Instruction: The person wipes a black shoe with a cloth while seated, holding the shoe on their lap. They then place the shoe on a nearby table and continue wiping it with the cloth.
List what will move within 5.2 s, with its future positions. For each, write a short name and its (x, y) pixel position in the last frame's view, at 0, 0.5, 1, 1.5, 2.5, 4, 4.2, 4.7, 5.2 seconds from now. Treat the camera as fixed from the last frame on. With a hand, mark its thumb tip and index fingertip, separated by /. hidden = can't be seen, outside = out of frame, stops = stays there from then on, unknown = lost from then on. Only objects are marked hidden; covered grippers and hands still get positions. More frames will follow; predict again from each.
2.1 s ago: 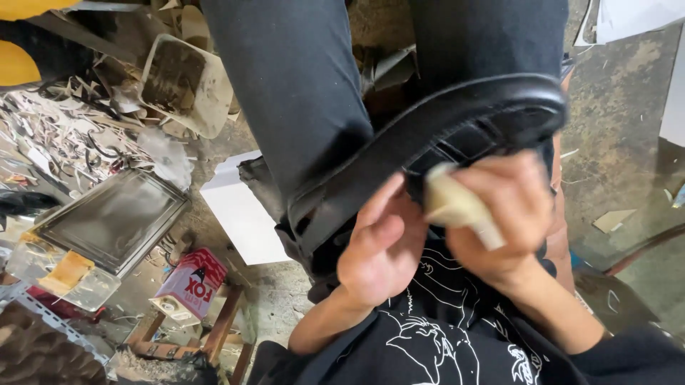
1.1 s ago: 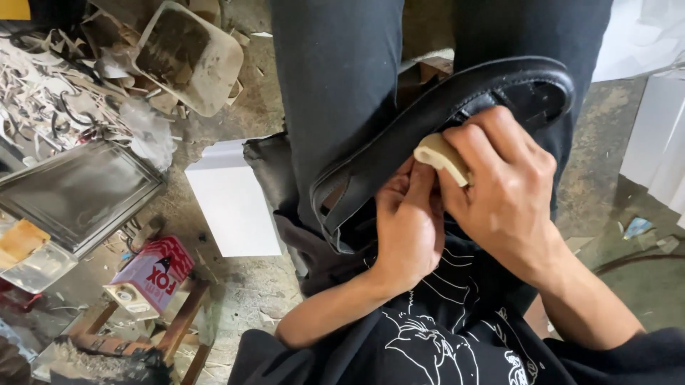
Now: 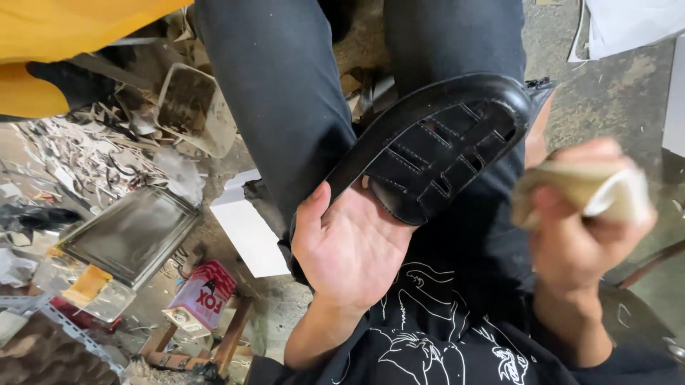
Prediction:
black leather sandal shoe: (412, 150) (412, 153) (411, 151) (380, 154) (363, 155) (372, 150) (370, 142) (367, 150) (374, 150)
rolled cream wiping cloth: (578, 192) (581, 158) (548, 164) (494, 122) (446, 109) (506, 86) (495, 70) (476, 97) (482, 101)
left hand: (327, 180)/(394, 135) (440, 194)/(398, 193) (434, 154)/(436, 155) (440, 144)/(431, 115) (427, 129)/(421, 151) (440, 117)/(434, 105) (440, 112)/(430, 100) (433, 112)/(427, 101) (441, 123)/(433, 102)
right hand: (551, 185)/(536, 193) (551, 146)/(547, 145) (525, 159)/(517, 147) (481, 103)/(485, 102) (461, 93)/(455, 90) (465, 73)/(475, 72) (461, 61)/(466, 63) (458, 89)/(453, 86) (463, 99)/(467, 93)

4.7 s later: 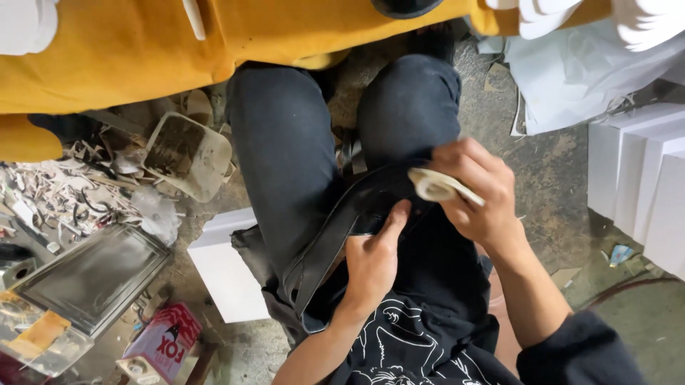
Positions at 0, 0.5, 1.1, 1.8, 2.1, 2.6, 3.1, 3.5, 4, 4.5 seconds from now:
black leather sandal shoe: (355, 219) (361, 221) (362, 214) (369, 205) (361, 210) (364, 207) (357, 214) (361, 210) (359, 204) (353, 213)
rolled cream wiping cloth: (440, 186) (445, 189) (454, 184) (464, 169) (447, 185) (451, 181) (429, 166) (445, 182) (450, 188) (419, 168)
left hand: (408, 194)/(403, 183) (415, 204)/(409, 186) (411, 204)/(409, 189) (411, 198)/(404, 186) (404, 202)/(397, 189) (404, 200)/(394, 187) (398, 204)/(383, 185) (405, 199)/(395, 184) (405, 203)/(398, 190) (395, 201)/(386, 184)
right hand: (427, 181)/(423, 175) (431, 187)/(433, 180) (448, 182)/(438, 180) (461, 164)/(437, 167) (460, 176)/(421, 173) (456, 174)/(426, 171) (436, 157)/(411, 158) (450, 169)/(427, 170) (459, 183)/(429, 175) (425, 162)/(405, 163)

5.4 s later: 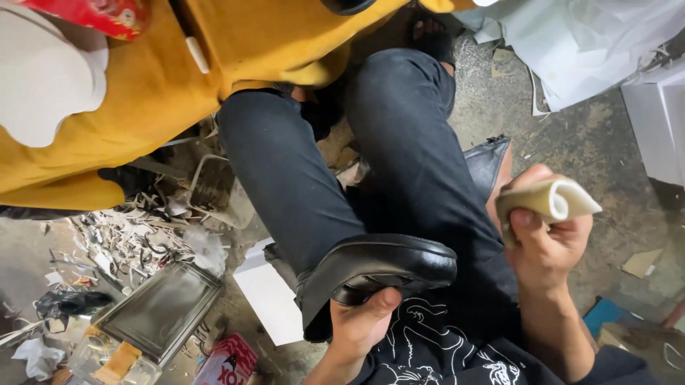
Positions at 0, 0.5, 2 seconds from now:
black leather sandal shoe: (369, 273) (355, 288) (363, 273)
rolled cream wiping cloth: (546, 203) (518, 224) (569, 150)
left hand: (392, 294)/(388, 263) (400, 305)/(408, 275) (418, 280)/(396, 288)
right hand: (522, 209)/(520, 203) (501, 238)/(486, 224) (535, 158)/(538, 156)

